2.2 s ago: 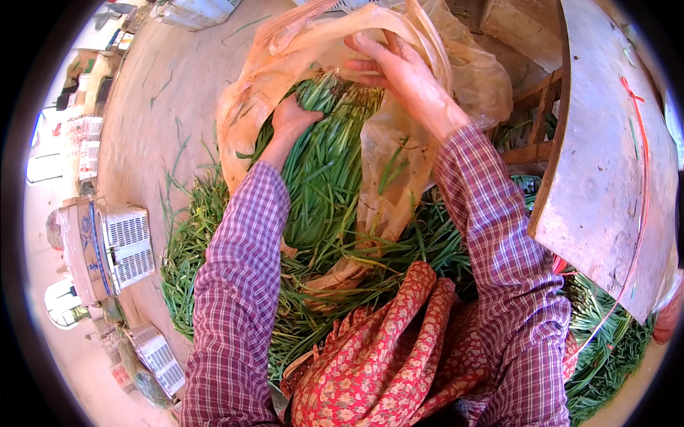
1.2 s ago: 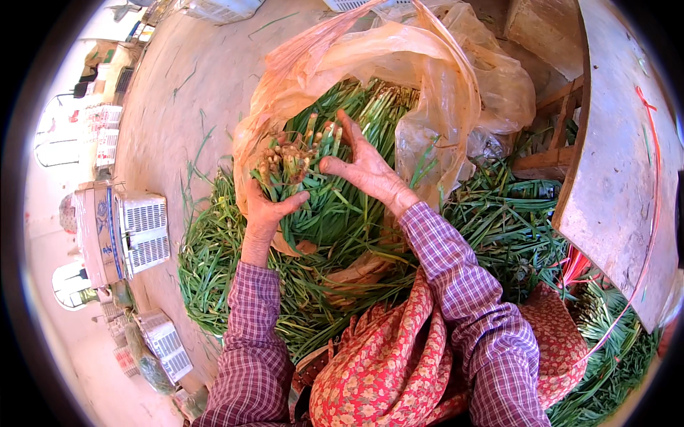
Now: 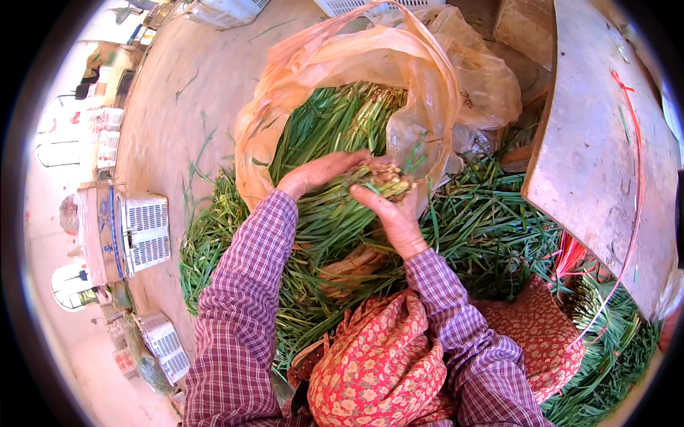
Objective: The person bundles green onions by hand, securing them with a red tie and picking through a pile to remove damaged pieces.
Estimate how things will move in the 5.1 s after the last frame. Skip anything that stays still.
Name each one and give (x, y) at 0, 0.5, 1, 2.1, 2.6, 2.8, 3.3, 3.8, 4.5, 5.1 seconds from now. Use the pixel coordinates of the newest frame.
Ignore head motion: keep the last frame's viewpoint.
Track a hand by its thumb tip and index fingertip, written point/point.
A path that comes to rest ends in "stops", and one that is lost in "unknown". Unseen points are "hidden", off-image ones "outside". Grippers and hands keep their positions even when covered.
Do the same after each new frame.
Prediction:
bunch of green onions: (347, 205) (477, 243) outside (418, 344) (327, 366) (322, 340) (216, 293) (230, 320) (239, 302) (245, 302)
left hand: (357, 157)/(370, 159) (246, 193)/(254, 178) outside/(366, 409) (430, 306)/(461, 292) (258, 375)/(357, 326) (289, 366)/(348, 319) (249, 352)/(264, 313) (254, 387)/(265, 348) (256, 374)/(259, 337) (259, 378)/(250, 318)

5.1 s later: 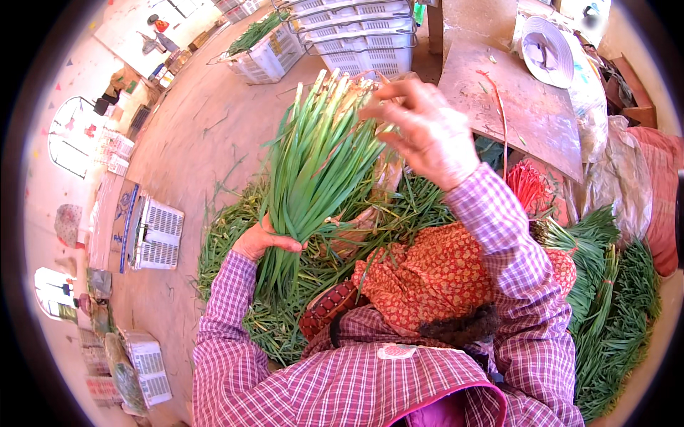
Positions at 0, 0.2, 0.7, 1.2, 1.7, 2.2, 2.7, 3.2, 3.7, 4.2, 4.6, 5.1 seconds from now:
bunch of green onions: (310, 176) (311, 175) (312, 171) (317, 175) (298, 174) (306, 175) (287, 177) (290, 183) (274, 182) (286, 171) (276, 170) (279, 173)
left hand: (296, 251)/(299, 209) (298, 249)/(303, 207) (291, 232)/(286, 191) (295, 224)/(293, 179) (269, 218)/(262, 181) (283, 222)/(274, 168) (262, 210)/(258, 168) (263, 205)/(269, 164) (243, 205)/(251, 164) (244, 191)/(264, 149) (232, 189)/(254, 149) (229, 190)/(253, 153)
right hand: (379, 134)/(374, 112) (372, 136)/(369, 122) (469, 128)/(469, 119) (349, 140)/(347, 123) (432, 147)/(436, 136) (356, 141)/(356, 132) (455, 131)/(459, 128) (356, 143)/(360, 134) (452, 162)/(461, 153) (371, 178)/(370, 186) (451, 175)/(469, 170) (437, 164)/(445, 165)

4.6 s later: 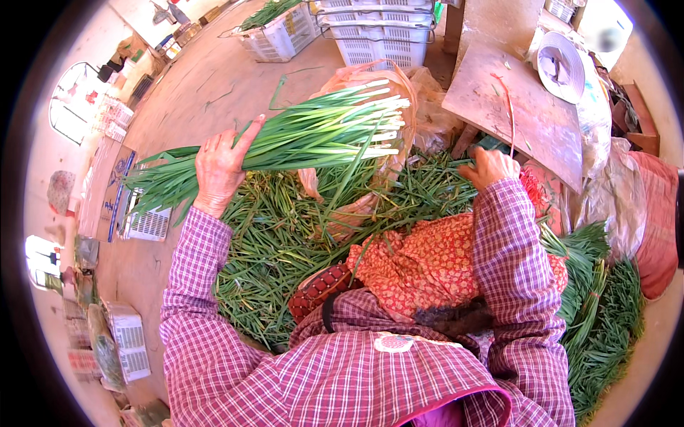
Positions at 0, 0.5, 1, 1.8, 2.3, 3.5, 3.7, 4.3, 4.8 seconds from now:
bunch of green onions: (283, 141) (286, 144) (298, 160) (313, 146) (321, 147) (330, 145) (329, 146) (330, 157) (323, 168)
left hand: (235, 157)/(264, 116) (231, 157)/(263, 120) (247, 154)/(282, 129) (275, 196)/(276, 158) (292, 203)/(289, 162) (301, 196)/(292, 154) (300, 198)/(291, 157) (295, 206)/(289, 166) (284, 212)/(278, 173)
right hand: (456, 166)/(473, 165) (443, 154)/(450, 157) (411, 131)/(411, 128) (478, 107)/(472, 113) (397, 111)/(409, 110) (383, 110)/(387, 105) (387, 119)/(392, 114) (435, 115)/(430, 115) (394, 117)/(398, 104)

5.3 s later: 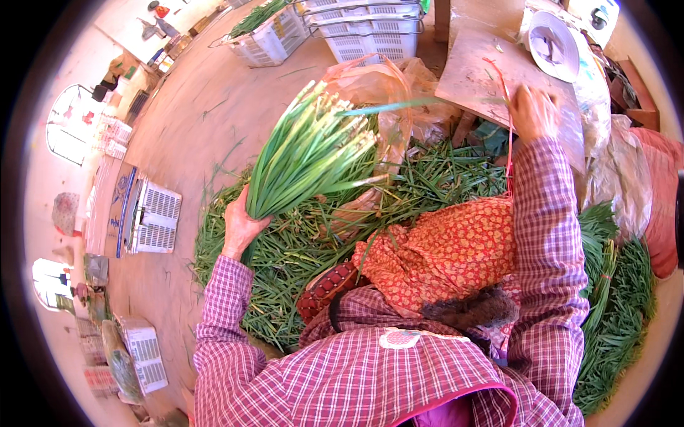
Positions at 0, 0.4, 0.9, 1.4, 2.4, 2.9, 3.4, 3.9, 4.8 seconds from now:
bunch of green onions: (297, 160) (297, 153) (299, 150) (291, 143) (308, 168) (305, 170) (310, 175) (314, 178) (300, 185)
left hand: (272, 216)/(260, 181) (271, 208)/(254, 175) (279, 204)/(262, 169) (276, 203)/(259, 172) (306, 235)/(292, 199) (297, 241)/(293, 204) (301, 246)/(300, 208) (301, 249)/(305, 219) (292, 255)/(308, 237)
right hand: (515, 95)/(517, 92) (402, 115)/(406, 109) (355, 128)/(364, 112) (431, 86)/(434, 85) (361, 120)/(366, 106) (416, 106)/(422, 94) (378, 108)/(385, 83) (380, 118)/(382, 104) (390, 81)/(399, 80)

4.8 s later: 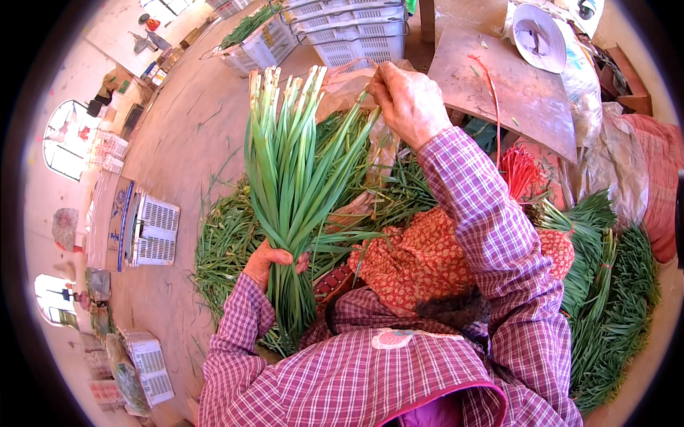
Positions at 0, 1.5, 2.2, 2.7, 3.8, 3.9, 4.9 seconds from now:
bunch of green onions: (292, 192) (388, 153) (391, 203) (382, 210) (347, 232) (344, 234) (337, 234)
left hand: (288, 261)/(303, 243) (440, 204)/(426, 168) (302, 202)/(295, 215) (271, 166)/(274, 171) (237, 200)/(286, 144) (239, 201)/(283, 147) (234, 197)/(293, 133)
right hand: (372, 86)/(381, 84) (395, 112)/(373, 117) (431, 197)/(389, 195) (414, 211)/(381, 201) (362, 229)/(351, 170) (359, 219)/(352, 162) (278, 123)/(288, 115)

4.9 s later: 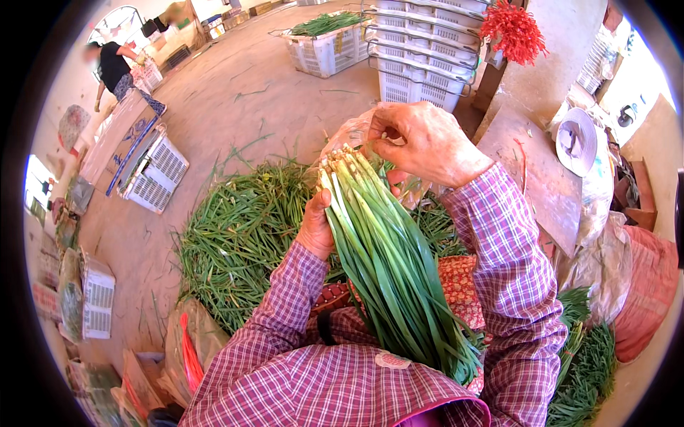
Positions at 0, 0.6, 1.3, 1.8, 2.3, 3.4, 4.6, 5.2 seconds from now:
bunch of green onions: (390, 256) (382, 257) (378, 252) (387, 250) (278, 93) (414, 165) (541, 185) (544, 192)
left hand: (321, 188)/(375, 154) (316, 189)/(366, 151) (317, 191)/(363, 152) (352, 142)/(373, 146) (286, 21)/(282, 13) (473, 110)/(478, 90) (514, 154)/(504, 114) (442, 178)/(445, 160)
right hand: (377, 142)/(381, 137) (391, 82)/(387, 86) (403, 125)/(392, 101) (350, 116)/(342, 91) (410, 228)/(409, 216) (441, 191)/(491, 137) (526, 198)/(540, 161) (475, 206)/(472, 193)

